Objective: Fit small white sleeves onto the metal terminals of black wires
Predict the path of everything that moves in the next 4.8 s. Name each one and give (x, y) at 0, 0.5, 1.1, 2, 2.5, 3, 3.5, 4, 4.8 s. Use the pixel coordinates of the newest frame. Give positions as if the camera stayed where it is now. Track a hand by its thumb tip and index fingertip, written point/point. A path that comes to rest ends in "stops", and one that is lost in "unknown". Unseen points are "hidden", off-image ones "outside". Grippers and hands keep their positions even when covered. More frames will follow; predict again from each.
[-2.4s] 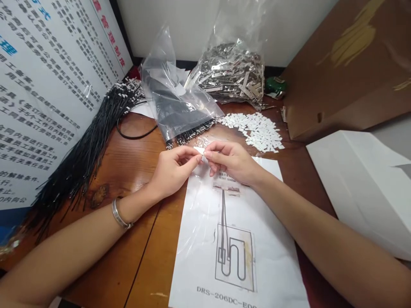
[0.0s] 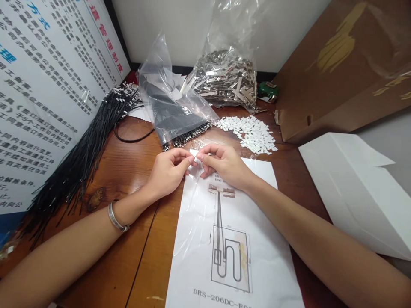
thin black wire with metal terminal: (150, 228) (151, 227) (152, 225) (160, 209) (123, 171) hidden hidden hidden hidden
small white sleeve: (195, 157) (196, 157) (196, 157) (220, 130) hidden hidden hidden hidden hidden
left hand: (197, 158)/(195, 162) (198, 156)/(194, 159) (198, 155)/(194, 160) (197, 156)/(198, 159) (145, 115)/(154, 118) (160, 133)/(159, 130) (177, 149)/(176, 140) (172, 142)/(175, 140) (172, 141)/(174, 140)
right hand: (194, 155)/(199, 159) (197, 153)/(199, 156) (197, 156)/(199, 158) (218, 132)/(221, 137) (251, 123)/(246, 121) (237, 139)/(238, 135) (240, 136)/(239, 137) stops

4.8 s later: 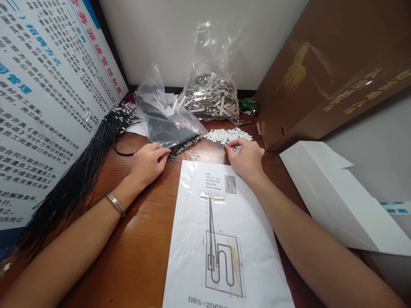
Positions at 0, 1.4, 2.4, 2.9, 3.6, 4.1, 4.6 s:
thin black wire with metal terminal: hidden hidden hidden hidden (119, 231) (166, 219) (146, 230)
left hand: (166, 154)/(169, 153) (167, 153)/(170, 152) (183, 175)/(188, 177) (202, 204)/(222, 214) (135, 123)/(136, 115) (167, 151)/(165, 148) (168, 151)/(165, 149)
right hand: (229, 147)/(227, 149) (181, 156)/(175, 158) (180, 156)/(173, 156) (181, 152)/(176, 152) (138, 252)/(123, 256) (173, 192)/(170, 194) unknown

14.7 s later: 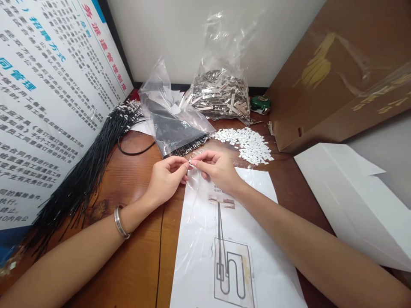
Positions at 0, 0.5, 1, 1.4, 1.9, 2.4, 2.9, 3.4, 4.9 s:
thin black wire with metal terminal: (161, 229) (160, 230) (159, 232) (159, 230) (159, 232) (159, 232) (159, 231) (184, 220) hidden
left hand: (192, 163)/(189, 166) (192, 164)/(189, 167) (192, 164)/(188, 168) (190, 163)/(187, 165) (190, 163)/(187, 167) (191, 162)/(187, 166) (192, 161)/(188, 165) (200, 179)/(199, 173) (179, 162)/(184, 155)
right hand: (190, 161)/(193, 163) (189, 162)/(195, 165) (188, 164)/(192, 166) (189, 159)/(195, 162) (189, 161)/(194, 164) (189, 162)/(192, 162) (189, 163)/(190, 162) (226, 136)/(226, 138) (213, 142)/(210, 138)

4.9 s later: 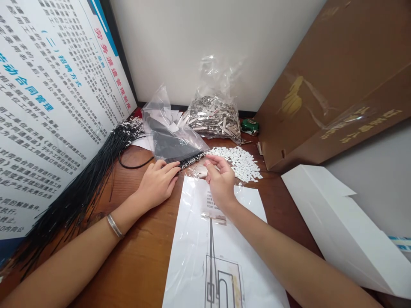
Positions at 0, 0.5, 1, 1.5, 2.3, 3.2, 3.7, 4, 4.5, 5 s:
left hand: (176, 178)/(181, 171) (172, 175)/(176, 172) (169, 173)/(173, 170) (172, 174)/(175, 170) (171, 170)/(170, 172) (171, 166)/(171, 169) (170, 171)/(174, 169) (170, 170)/(174, 171) (172, 171)/(175, 170) (176, 167)/(174, 174)
right hand: (206, 161)/(204, 157) (188, 176)/(186, 175) (187, 185)/(177, 175) (190, 187)/(181, 189) (190, 187)/(180, 188) (189, 190)/(177, 188) stops

